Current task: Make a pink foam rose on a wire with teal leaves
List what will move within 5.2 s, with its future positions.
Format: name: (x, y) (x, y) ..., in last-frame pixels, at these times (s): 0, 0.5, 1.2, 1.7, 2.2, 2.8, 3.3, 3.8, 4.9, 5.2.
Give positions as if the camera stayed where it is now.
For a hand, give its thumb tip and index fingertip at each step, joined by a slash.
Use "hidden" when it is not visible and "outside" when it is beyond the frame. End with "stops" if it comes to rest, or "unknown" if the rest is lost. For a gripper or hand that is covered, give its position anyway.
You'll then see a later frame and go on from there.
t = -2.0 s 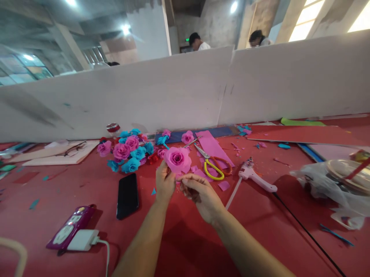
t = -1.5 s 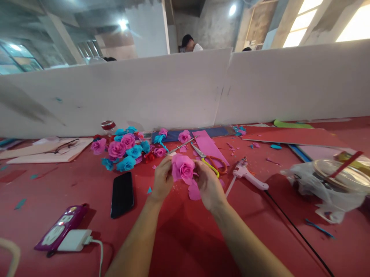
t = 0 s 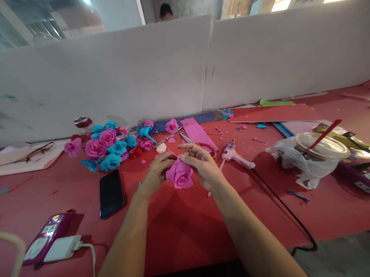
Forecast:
pink foam rose on a wire: (180, 175) (180, 174) (110, 152) (151, 144) (171, 146) (168, 144) (172, 146) (166, 145) (174, 147) (175, 147)
pink hot glue gun: (234, 155) (234, 155) (234, 155) (234, 155) (234, 155) (234, 155) (231, 153) (246, 148) (201, 167) (202, 166)
left hand: (174, 167)/(181, 167) (173, 165)/(179, 169) (126, 151)/(129, 163) (161, 156)/(156, 161) (177, 160)/(173, 163) (176, 158)/(172, 163) (176, 158)/(175, 158) (172, 158)/(170, 159) (179, 159)/(175, 164) (178, 159)/(175, 162)
right hand: (181, 156)/(179, 147) (184, 152)/(179, 148) (180, 157)/(177, 152) (176, 158)/(173, 156) (183, 155)/(182, 152) (186, 157)/(181, 157) (236, 164)/(234, 157) (238, 156)/(238, 156) (196, 174)/(202, 185) (197, 174)/(197, 175)

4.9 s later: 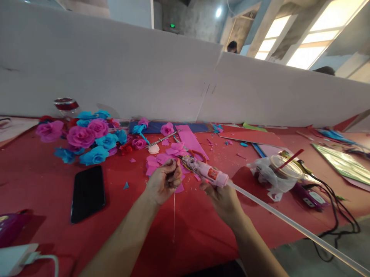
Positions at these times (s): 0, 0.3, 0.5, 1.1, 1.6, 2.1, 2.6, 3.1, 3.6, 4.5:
pink foam rose on a wire: (175, 150) (176, 150) (176, 150) (168, 146) (175, 152) (178, 154) (177, 154) (181, 152) (177, 152) (176, 152)
pink hot glue gun: (206, 172) (206, 172) (207, 172) (219, 168) (226, 168) stops
left hand: (178, 162)/(174, 166) (177, 163)/(175, 165) (176, 162)/(175, 165) (170, 160)/(171, 161) (178, 164)/(174, 168) (180, 165)/(179, 169) (180, 164)/(179, 167) (178, 163)/(178, 162) (171, 165)/(171, 161) (173, 159)/(176, 163)
right hand: (198, 178)/(202, 189) (198, 178)/(196, 179) (200, 180)/(197, 181) (209, 167)/(208, 156) (176, 159)/(179, 155) (182, 160)/(182, 158) (182, 160)/(181, 164) (182, 159)/(181, 162) (179, 160)/(178, 165) (178, 161)/(177, 166)

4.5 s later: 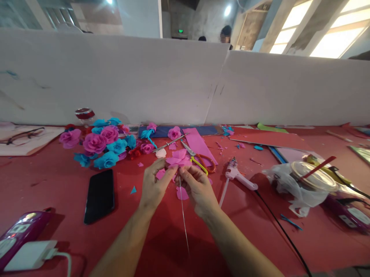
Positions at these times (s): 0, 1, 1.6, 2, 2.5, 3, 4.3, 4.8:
pink foam rose on a wire: (179, 159) (182, 160) (187, 159) (209, 162) (183, 154) (175, 170) (172, 157) (151, 144)
left hand: (176, 166)/(179, 170) (180, 167)/(182, 165) (184, 170)/(182, 162) (172, 170)/(183, 157) (173, 184)/(170, 169) (165, 186)/(162, 183) (175, 161)/(172, 153) unknown
right hand: (181, 169)/(180, 173) (180, 173)/(183, 177) (185, 171)/(186, 167) (197, 169)/(201, 160) (180, 166)/(181, 159) (174, 177)/(176, 173) (178, 166)/(171, 161) (186, 169)/(180, 159)

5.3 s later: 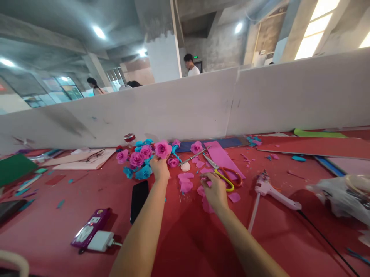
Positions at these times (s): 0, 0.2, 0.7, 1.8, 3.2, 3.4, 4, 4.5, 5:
pink foam rose on a wire: (163, 150) (150, 156) (156, 162) (148, 166) (173, 165) (182, 168) stops
small pink foam piece: hidden hidden hidden hidden (208, 173) (197, 178) (193, 179) stops
left hand: (168, 149)/(167, 150) (161, 154)/(159, 154) (165, 164)/(162, 164) (154, 167)/(154, 173) (185, 179)/(184, 174) (195, 180)/(193, 178) (194, 181)/(190, 179) (193, 182)/(188, 181) (194, 183)/(185, 182)
right hand: (204, 181)/(199, 177) (203, 181)/(200, 177) (195, 181)/(191, 178) (204, 175)/(200, 175) (208, 176)/(206, 181) (197, 178)/(199, 185) (194, 181)/(196, 184) (195, 181)/(197, 184) (199, 179)/(199, 180)

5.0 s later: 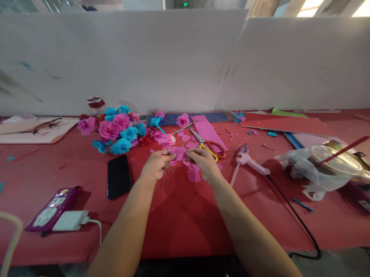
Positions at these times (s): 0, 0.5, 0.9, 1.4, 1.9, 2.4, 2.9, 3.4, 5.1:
pink foam rose on a wire: (165, 139) (167, 140) (143, 142) (73, 184) (76, 184) (107, 180) (162, 168) (167, 162) (172, 158)
pink hot glue gun: (248, 160) (248, 160) (248, 160) (248, 160) (248, 160) (248, 160) (248, 160) (243, 161) (265, 166)
small pink foam piece: (180, 154) (181, 154) (166, 157) (93, 188) (94, 189) (131, 185) (183, 184) (194, 177) (199, 182)
left hand: (182, 156)/(171, 156) (183, 153)/(178, 152) (160, 158)/(154, 159) (98, 185)/(77, 203) (99, 186)/(80, 202) (132, 185)/(123, 193) (181, 182)/(178, 184) (198, 175)/(192, 177) (198, 177)/(195, 177)
right hand: (187, 152)/(187, 154) (185, 153)/(186, 154) (175, 152)/(174, 154) (127, 157)/(127, 158) (129, 160)/(127, 162) (138, 175)/(139, 177) (180, 183)/(181, 177) (232, 168)/(232, 159) (262, 180)/(259, 179)

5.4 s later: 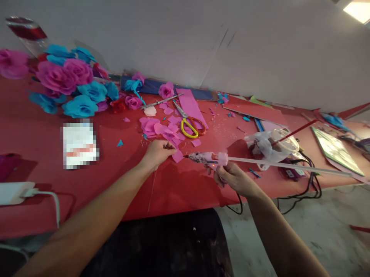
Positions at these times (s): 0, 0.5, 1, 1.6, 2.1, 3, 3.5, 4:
pink foam rose on a wire: (150, 127) (151, 127) (151, 126) (151, 126) (151, 126) (152, 123) (164, 107) (157, 84)
pink hot glue gun: (210, 160) (200, 160) (202, 159) (205, 155) (205, 156) (216, 131) (229, 137) (229, 137)
small pink foam piece: (177, 156) (177, 156) (178, 155) (178, 156) (178, 156) (176, 142) (173, 128) hidden
left hand: (177, 151)/(175, 151) (178, 151)/(175, 152) (175, 156)/(175, 152) (176, 156)/(175, 152) (177, 156)/(176, 152) (174, 144)/(170, 138) (178, 135)/(172, 130) (166, 98)/(162, 108)
right hand: (216, 166)/(212, 175) (205, 163)/(206, 174) (205, 162)/(208, 175) (208, 160)/(212, 173) (208, 160)/(212, 172) (222, 136)/(220, 132) (178, 131)/(176, 132) (209, 97)/(202, 104)

